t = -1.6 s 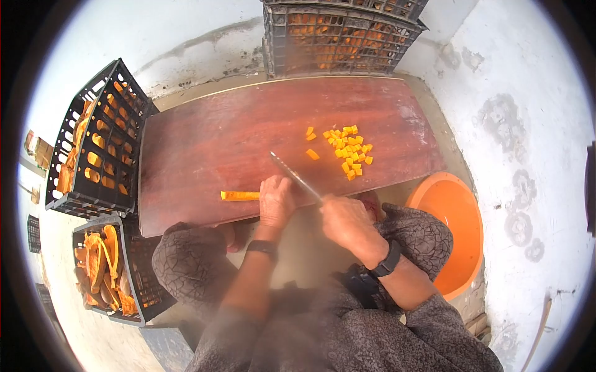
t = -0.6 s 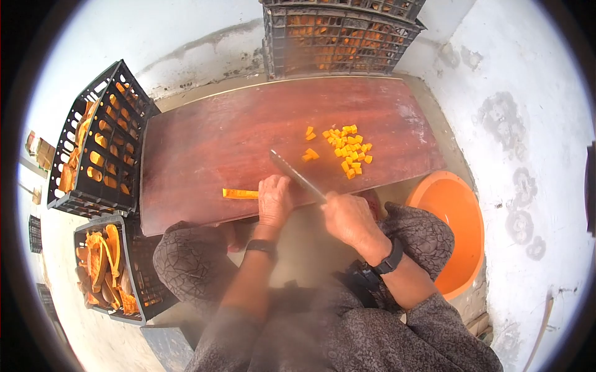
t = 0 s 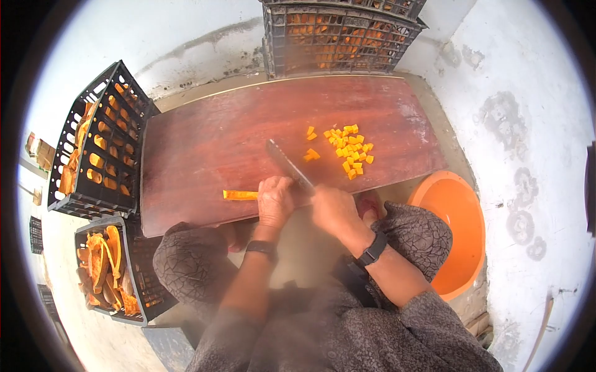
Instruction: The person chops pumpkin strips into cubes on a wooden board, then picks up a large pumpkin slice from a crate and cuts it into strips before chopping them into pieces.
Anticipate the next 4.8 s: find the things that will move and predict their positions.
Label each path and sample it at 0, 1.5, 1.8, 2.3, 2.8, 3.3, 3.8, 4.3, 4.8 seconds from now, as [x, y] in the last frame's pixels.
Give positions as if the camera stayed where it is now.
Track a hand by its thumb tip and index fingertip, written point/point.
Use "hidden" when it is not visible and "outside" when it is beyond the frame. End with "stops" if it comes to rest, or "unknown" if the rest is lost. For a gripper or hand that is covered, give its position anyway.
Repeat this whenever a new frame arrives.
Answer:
steel cleaver: [290, 166] [288, 174] [312, 159] [293, 175] [290, 185] [315, 168] [308, 171] [309, 170] [297, 166]
pumpkin strip: [250, 195] [248, 196] [250, 195] [259, 193] [239, 195] [252, 171] [262, 169] [275, 174] [284, 179]
left hand: [285, 188]/[290, 183] [283, 190]/[284, 185] [284, 182]/[286, 173] [256, 179]/[249, 180] [260, 186]/[245, 184] [268, 181]/[251, 168] [264, 186]/[258, 177] [275, 188]/[269, 174] [274, 193]/[280, 178]
right hand: [318, 202]/[320, 200] [320, 211]/[319, 209] [332, 195]/[340, 195] [323, 210]/[327, 209] [318, 216]/[324, 216] [334, 203]/[342, 203] [329, 205]/[336, 203] [330, 205]/[337, 203] [323, 201]/[334, 202]

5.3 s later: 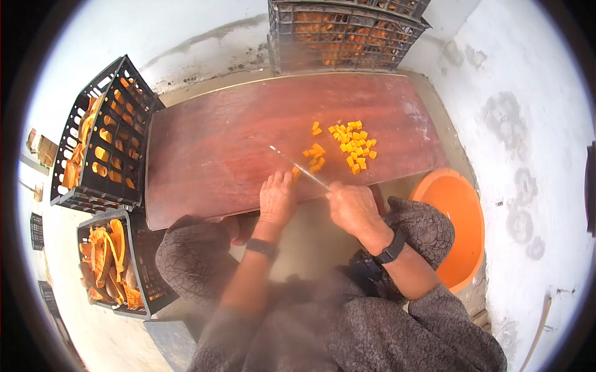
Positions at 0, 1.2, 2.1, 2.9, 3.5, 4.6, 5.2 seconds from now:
steel cleaver: [300, 168] [291, 149] [305, 166] [285, 160] [301, 156] [294, 148] [297, 167]
right hand: [330, 196]/[337, 197] [317, 180]/[319, 181] [337, 198]/[345, 197] [317, 193]/[318, 191] [327, 188]/[333, 189] [315, 182]/[319, 183] [328, 197]/[332, 198]

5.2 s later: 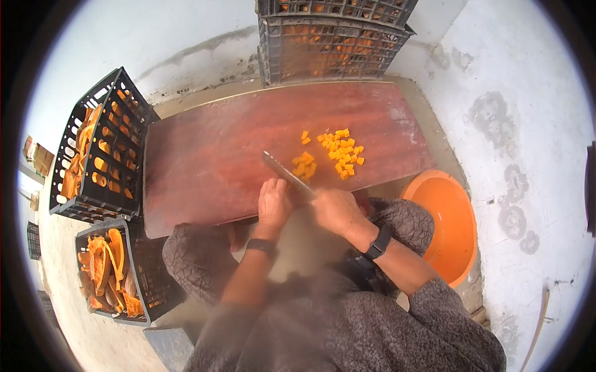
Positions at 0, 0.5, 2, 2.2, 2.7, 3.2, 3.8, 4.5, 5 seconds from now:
steel cleaver: [288, 175] [281, 171] [282, 173] [272, 168] [276, 163] [273, 157] [285, 142] [290, 142] [283, 155]
right hand: [318, 202]/[321, 203] [313, 203]/[313, 202] [314, 204]/[314, 202] [302, 198]/[303, 197] [303, 191]/[304, 189] [299, 188]/[300, 186] [304, 174]/[308, 174] [301, 174]/[307, 174] [308, 184]/[319, 184]

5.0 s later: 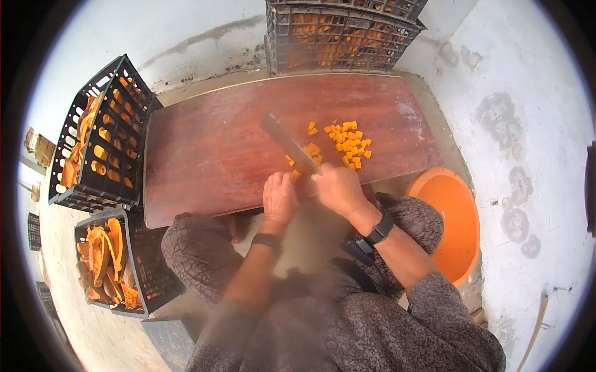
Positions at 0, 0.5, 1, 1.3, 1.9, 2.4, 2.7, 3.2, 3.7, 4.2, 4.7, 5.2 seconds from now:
steel cleaver: [290, 145] [292, 167] [295, 168] [286, 163] [290, 158] [290, 168] [278, 165] [292, 163] [292, 176] [289, 171] [289, 159] [367, 153]
left hand: [291, 185]/[291, 175] [291, 184]/[291, 177] [290, 183]/[292, 179] [290, 182]/[292, 179] [287, 185]/[290, 179] [286, 185]/[289, 181] [286, 185]/[289, 182] [285, 186]/[287, 181] [283, 185]/[285, 183] [284, 185]/[285, 183] [284, 185]/[285, 183] [308, 184]/[288, 154]
right hand: [315, 175]/[325, 177] [322, 193]/[329, 194] [329, 197]/[331, 196] [320, 194]/[321, 193] [319, 188]/[324, 190] [327, 201]/[327, 198] [310, 196]/[311, 192] [317, 194]/[324, 194] [322, 206]/[329, 203] [318, 204]/[319, 200] [305, 192]/[309, 191] [363, 178]/[360, 182]

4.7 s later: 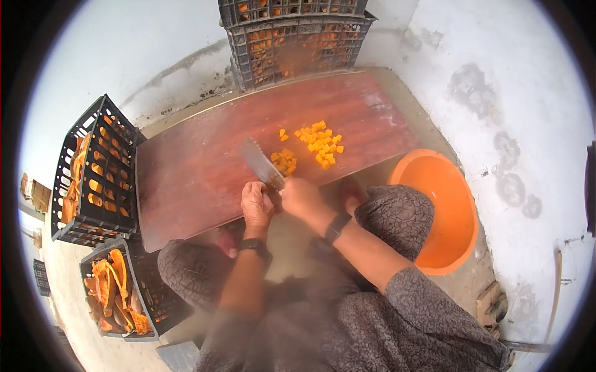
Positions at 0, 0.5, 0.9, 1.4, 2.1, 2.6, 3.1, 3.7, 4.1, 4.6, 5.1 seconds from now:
steel cleaver: [263, 165] [332, 145] [368, 160] [342, 153] [315, 156] [360, 160] [449, 179] [451, 180] [418, 157] [389, 161] [363, 161]
bunch of pumpkin cubes: [321, 142] [321, 142] [321, 142] [320, 137] [312, 142] [349, 142] [442, 174] [410, 198] stops
bunch of pumpkin cubes: [284, 162] [284, 162] [284, 162] [284, 162] [289, 133] [303, 131] stops
left hand: [263, 190]/[263, 188] [286, 186]/[261, 161] [304, 178]/[277, 147] [311, 161]/[289, 138] [322, 161]/[309, 143] [362, 158]/[349, 137] [444, 172]/[439, 163] [404, 199]/[399, 193] [368, 188]/[374, 172] [356, 172]/[360, 157] [308, 144]/[302, 131]
right hand: [282, 192]/[287, 192] [334, 169]/[332, 174] [371, 178]/[368, 182] [345, 172]/[341, 178] [315, 182]/[315, 191] [356, 184]/[353, 193] [448, 197]/[444, 203] [452, 193]/[451, 198] [420, 179]/[416, 181] [390, 184]/[386, 184] [363, 184]/[359, 186]

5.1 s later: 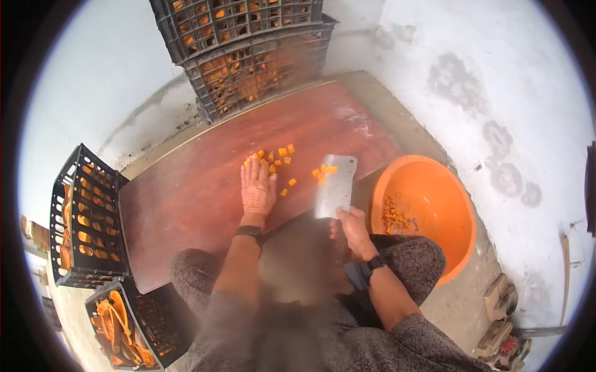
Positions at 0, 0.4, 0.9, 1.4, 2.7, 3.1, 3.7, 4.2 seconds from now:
steel cleaver: [335, 186] [308, 164] [290, 172] [292, 179] [314, 181] [410, 175] [424, 185] [310, 167]
bunch of pumpkin cubes: [268, 160] [274, 157] [272, 164] [275, 172] [310, 180] [407, 175] [400, 218] hidden
left hand: [275, 176]/[267, 162] [255, 158]/[248, 149] [268, 157]/[269, 150] [272, 161]/[275, 154] [304, 171]/[302, 160] [409, 187]/[400, 162] [378, 223]/[379, 216] [289, 200]/[287, 194]
right hand: [338, 211]/[334, 213] [314, 184]/[311, 189] [299, 189]/[297, 196] [299, 199]/[298, 206] [317, 209]/[314, 218] [408, 210]/[406, 215] [429, 209]/[425, 218] [326, 190]/[325, 194]

